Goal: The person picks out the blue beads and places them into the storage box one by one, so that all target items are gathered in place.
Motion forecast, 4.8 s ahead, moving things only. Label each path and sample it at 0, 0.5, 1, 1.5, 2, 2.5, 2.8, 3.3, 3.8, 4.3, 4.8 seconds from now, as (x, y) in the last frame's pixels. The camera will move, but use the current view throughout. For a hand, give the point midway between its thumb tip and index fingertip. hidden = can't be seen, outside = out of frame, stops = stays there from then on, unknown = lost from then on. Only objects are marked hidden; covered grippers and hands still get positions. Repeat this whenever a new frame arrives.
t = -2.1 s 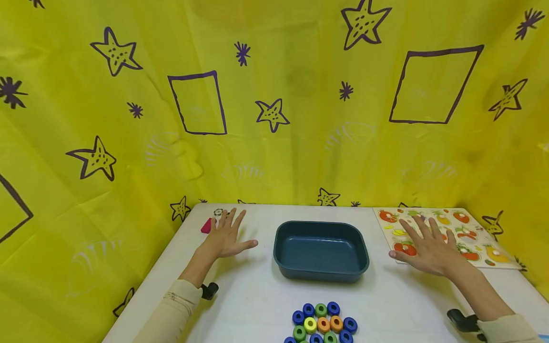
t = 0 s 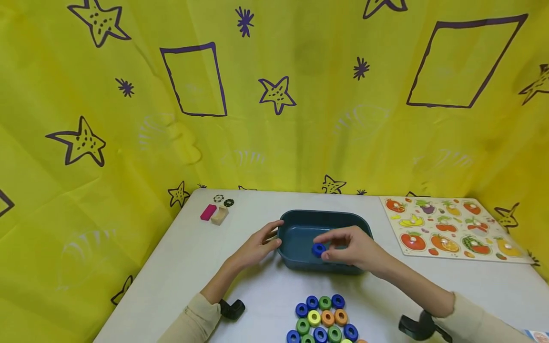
blue ring bead: (318, 250) (293, 243) (291, 249) stops
blue ring bead: (338, 301) (338, 301) (338, 301) (338, 301) (338, 301) (338, 301) (338, 301) (341, 297) (319, 248) (293, 236) (290, 239)
right hand: (324, 252) (297, 242) (295, 251) (295, 248) (330, 277) (345, 300) (343, 302) (346, 296) (325, 250) (298, 237) (295, 239)

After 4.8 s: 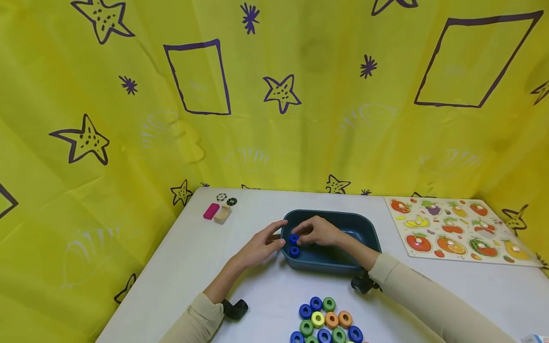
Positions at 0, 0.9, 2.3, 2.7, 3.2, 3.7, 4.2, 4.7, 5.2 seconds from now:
blue ring bead: (355, 334) (355, 334) (355, 333) (352, 312) (313, 239) (299, 232) stops
right hand: (299, 239) (315, 242) (361, 331) (359, 308) (320, 240) (305, 231) (304, 234) (315, 238) (364, 328)

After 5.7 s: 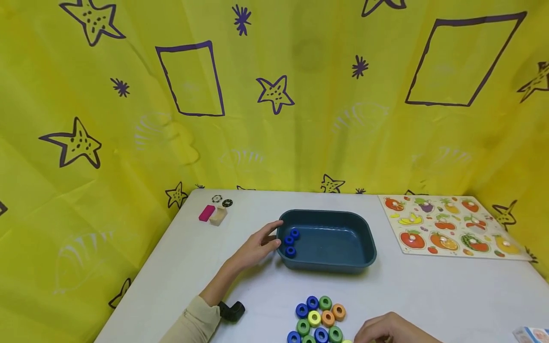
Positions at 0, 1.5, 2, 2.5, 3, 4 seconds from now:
blue ring bead: hidden hidden hidden (332, 258) (308, 233) (307, 234)
right hand: outside outside outside (339, 261) (314, 232) (313, 232)

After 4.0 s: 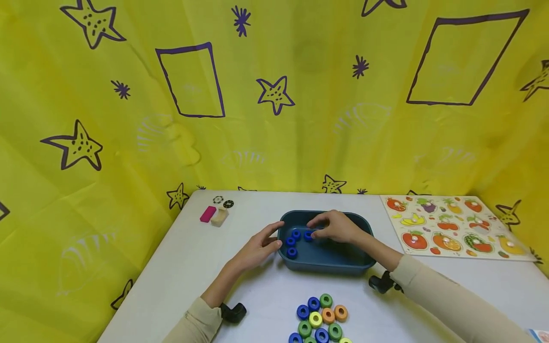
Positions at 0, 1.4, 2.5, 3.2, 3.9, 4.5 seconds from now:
blue ring bead: hidden hidden (320, 273) (303, 254) stops
right hand: (314, 233) outside (326, 275) (306, 255) (309, 252) (331, 326)

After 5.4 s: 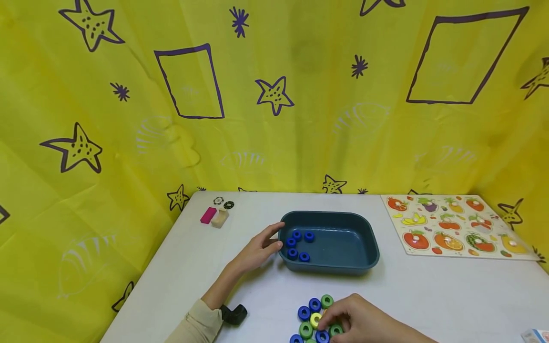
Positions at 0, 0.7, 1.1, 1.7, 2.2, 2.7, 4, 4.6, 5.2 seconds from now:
blue ring bead: (323, 336) (321, 335) (321, 336) (323, 338) (322, 284) (320, 234) stops
right hand: (327, 336) (325, 336) (325, 337) (323, 340) (328, 285) (324, 235) (322, 273) (317, 300) (317, 303)

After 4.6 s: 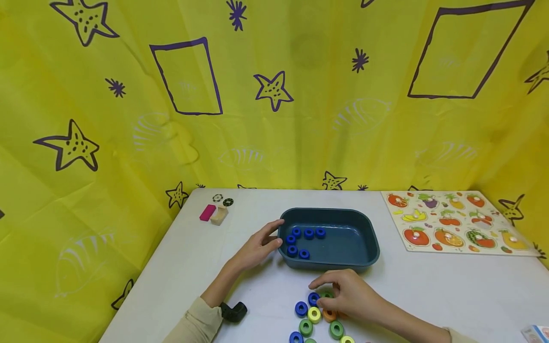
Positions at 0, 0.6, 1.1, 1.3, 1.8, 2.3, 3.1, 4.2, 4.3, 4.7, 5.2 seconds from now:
blue ring bead: (313, 299) (313, 298) (315, 271) (317, 250) (317, 249) (316, 255) stops
blue ring bead: (301, 309) (301, 309) (301, 309) (301, 309) (301, 309) (301, 309) (301, 309) (300, 302) (301, 295) (311, 244) (308, 241)
right hand: (317, 298) (317, 301) (319, 274) (321, 254) (320, 251) (320, 254) (305, 304) (302, 304) (303, 296) (314, 248) (312, 241)

